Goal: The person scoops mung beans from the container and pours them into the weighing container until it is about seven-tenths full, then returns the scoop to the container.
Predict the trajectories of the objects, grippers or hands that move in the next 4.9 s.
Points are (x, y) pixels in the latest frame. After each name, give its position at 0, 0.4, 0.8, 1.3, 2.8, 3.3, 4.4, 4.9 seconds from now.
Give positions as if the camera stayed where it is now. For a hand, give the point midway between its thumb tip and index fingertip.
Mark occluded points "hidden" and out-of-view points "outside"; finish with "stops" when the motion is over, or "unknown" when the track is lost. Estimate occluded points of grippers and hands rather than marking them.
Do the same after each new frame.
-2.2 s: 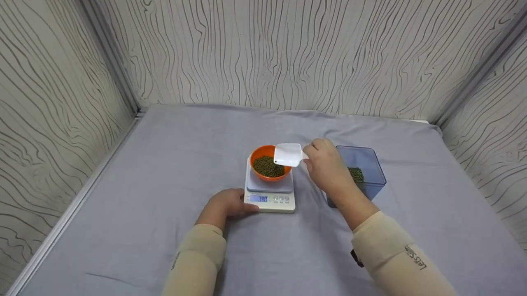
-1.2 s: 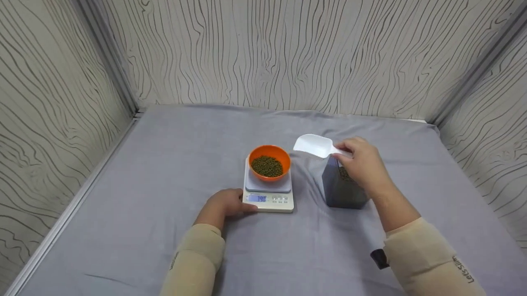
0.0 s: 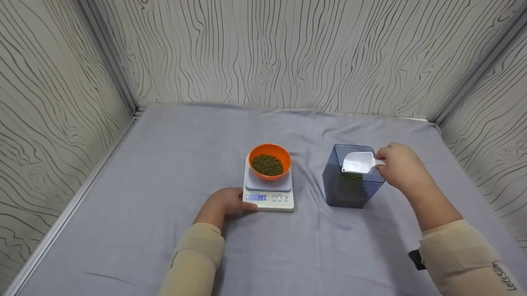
white plastic scoop: (361, 163) (360, 164) (357, 173) (357, 176) (349, 174) (348, 174) (357, 172) (360, 171)
right hand: (383, 170) (377, 170) (369, 178) (366, 175) (363, 181) (362, 179) (376, 180) (380, 179)

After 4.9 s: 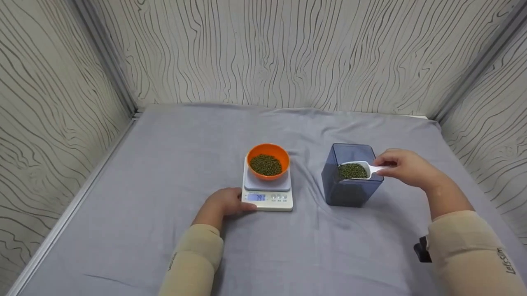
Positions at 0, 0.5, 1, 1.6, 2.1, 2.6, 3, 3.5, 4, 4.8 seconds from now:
white plastic scoop: (358, 170) (362, 170) (364, 168) (366, 165) (356, 151) (321, 145) (302, 152) (291, 148) (285, 148) (299, 143)
right hand: (379, 178) (385, 178) (388, 179) (390, 178) (380, 165) (345, 157) (326, 159) (313, 152) (309, 151) (324, 152)

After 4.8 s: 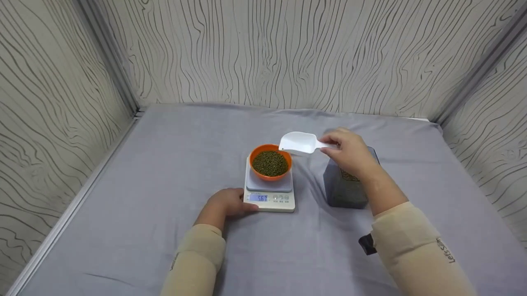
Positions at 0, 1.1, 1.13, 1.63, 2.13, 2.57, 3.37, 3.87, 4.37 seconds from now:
white plastic scoop: (301, 144) (370, 152) (372, 153) (369, 167) (363, 176) (361, 177) (356, 179) (354, 178) (349, 178)
right hand: (327, 153) (396, 161) (397, 162) (392, 169) (370, 168) (362, 172) (368, 180) (370, 182) (365, 186)

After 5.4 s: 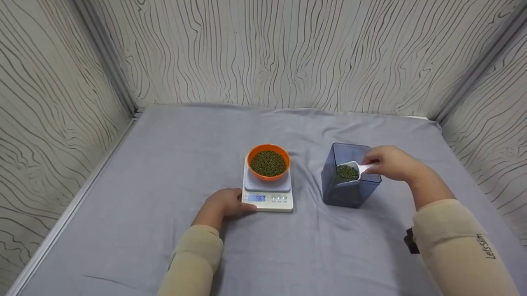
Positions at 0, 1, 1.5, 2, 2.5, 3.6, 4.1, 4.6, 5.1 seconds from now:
white plastic scoop: (352, 171) (357, 169) (361, 167) (363, 164) (363, 161) (296, 153) (292, 151) (285, 150) (287, 149)
right hand: (369, 179) (380, 178) (385, 177) (386, 178) (387, 175) (319, 161) (312, 156) stops

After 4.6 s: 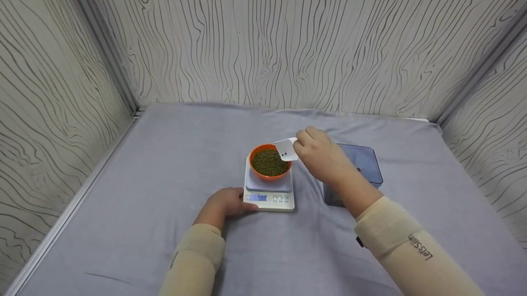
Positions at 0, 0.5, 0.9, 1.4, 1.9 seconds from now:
white plastic scoop: (287, 150) (288, 149) (296, 145) (343, 138) hidden
right hand: (309, 153) (313, 153) (319, 152) (367, 153) unknown

